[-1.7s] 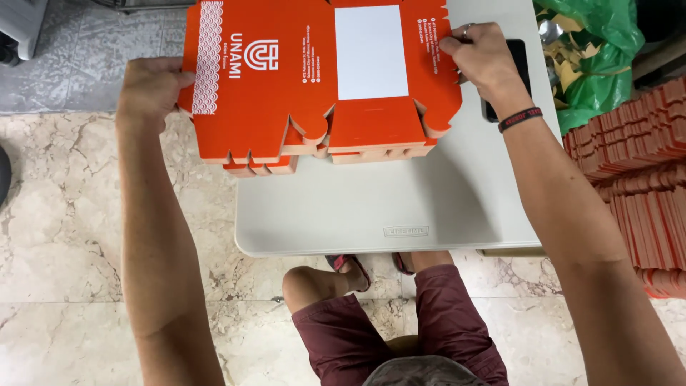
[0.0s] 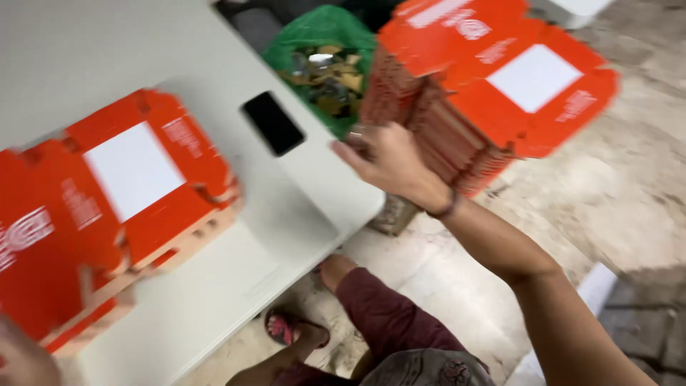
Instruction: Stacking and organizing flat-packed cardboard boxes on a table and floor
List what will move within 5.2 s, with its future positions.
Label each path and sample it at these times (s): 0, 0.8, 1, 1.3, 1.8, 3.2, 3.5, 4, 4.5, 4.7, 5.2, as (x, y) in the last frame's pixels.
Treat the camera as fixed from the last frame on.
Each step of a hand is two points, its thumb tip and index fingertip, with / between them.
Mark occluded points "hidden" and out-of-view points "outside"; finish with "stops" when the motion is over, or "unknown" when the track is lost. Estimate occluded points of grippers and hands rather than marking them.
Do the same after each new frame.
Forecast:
bundle of flat orange box blanks: (504, 62) (504, 62) (504, 62) (504, 51) (492, 55) (486, 52) (490, 50) (486, 52) (486, 51) (480, 51) (488, 52)
left hand: (78, 339)/(56, 323) (396, 214)/(387, 197) (450, 197)/(422, 166) (548, 145)/(497, 111) (528, 158)/(498, 118) (523, 167)/(496, 117) (525, 168)/(497, 118) (524, 168)/(496, 116) (524, 168)/(497, 117) (521, 169)/(496, 117) (516, 169)/(497, 118)
right hand: (332, 142)/(355, 153) (556, 107)/(583, 113) (604, 89)/(627, 94) (602, 67)/(606, 74) (585, 72)/(602, 69) (585, 60)/(594, 61) (587, 60)/(594, 62) (584, 62)/(604, 49) (585, 64)/(595, 57) (580, 65)/(592, 59) (588, 72)/(598, 73)

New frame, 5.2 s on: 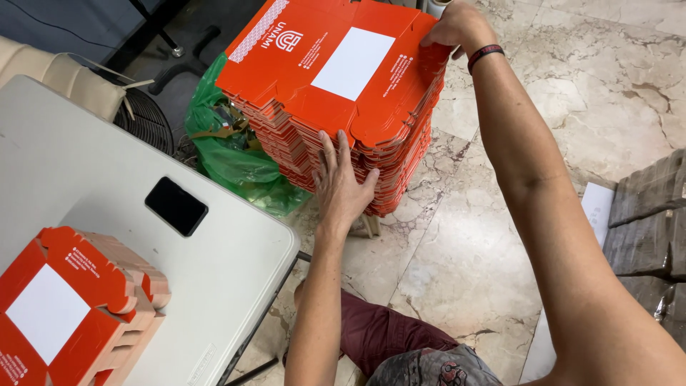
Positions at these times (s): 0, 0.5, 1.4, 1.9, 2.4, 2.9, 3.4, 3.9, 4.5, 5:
bundle of flat orange box blanks: (331, 59) (331, 57) (326, 50) (366, 72) (388, 102) (396, 124) (392, 158) (139, 304) (82, 360) (102, 355)
left hand: (377, 170)/(339, 131) (373, 171)/(337, 131) (367, 172)/(334, 131) (284, 166)/(251, 142) (288, 123)/(276, 119) (297, 172)/(278, 165) (289, 188)/(284, 170) outside outside outside
right hand: (427, 42)/(440, 37) (419, 33)/(439, 14) (419, 30)/(408, 38) (453, 75)/(456, 56) (491, 79)/(482, 82) (487, 76)/(477, 84) (482, 101)/(506, 111) (244, 208)/(245, 203) (173, 226)/(160, 194) (179, 220)/(173, 197)

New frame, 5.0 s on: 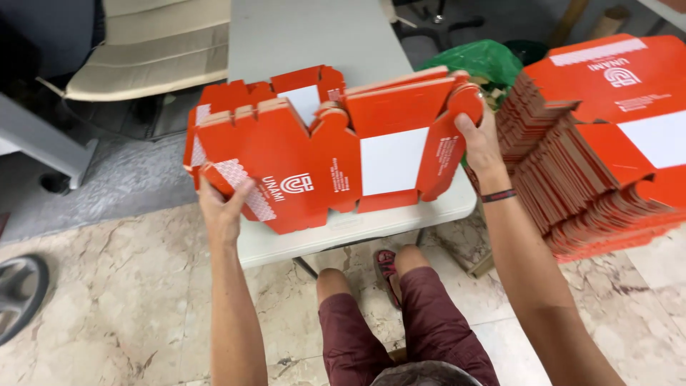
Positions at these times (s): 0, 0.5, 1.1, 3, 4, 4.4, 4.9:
bundle of flat orange box blanks: (345, 155) (342, 156) (393, 325) (392, 320) (394, 331) (396, 330) (393, 324)
left hand: (256, 180)/(229, 161) (258, 184)/(239, 179) (324, 325)/(322, 327) (339, 311)/(334, 312) (332, 312)/(320, 311) (327, 320)/(316, 311) (199, 239)/(182, 231)
right hand: (450, 117)/(453, 101) (434, 115)/(453, 104) (447, 267)/(453, 275) unknown

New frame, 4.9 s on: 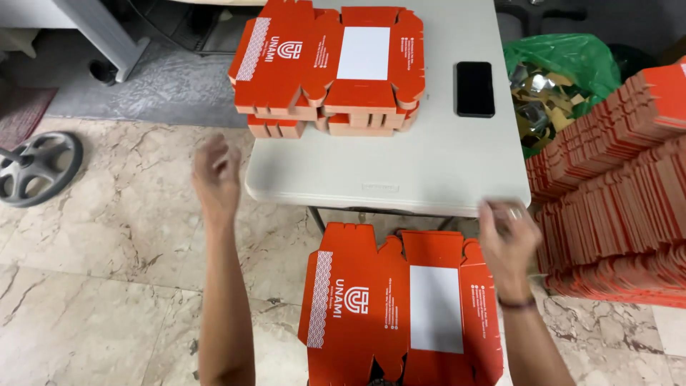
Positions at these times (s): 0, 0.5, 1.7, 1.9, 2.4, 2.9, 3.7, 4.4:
bundle of flat orange box blanks: (399, 306) (399, 306) (399, 306) (399, 306) (399, 306) (399, 306) (391, 254) (407, 99)
left hand: (237, 152)/(221, 139) (251, 110)/(238, 99) (249, 107)/(239, 100) (249, 105)/(239, 99) (248, 103)/(237, 98) (295, 240)/(297, 245) (281, 271)/(284, 276) (306, 97)/(292, 72)
right hand: (480, 206)/(482, 204) (410, 106)/(417, 93) (408, 106)/(416, 100) (408, 106)/(415, 99) (407, 104)/(414, 99) (488, 240)/(488, 254) (512, 247)/(506, 237) (527, 94)/(542, 74)

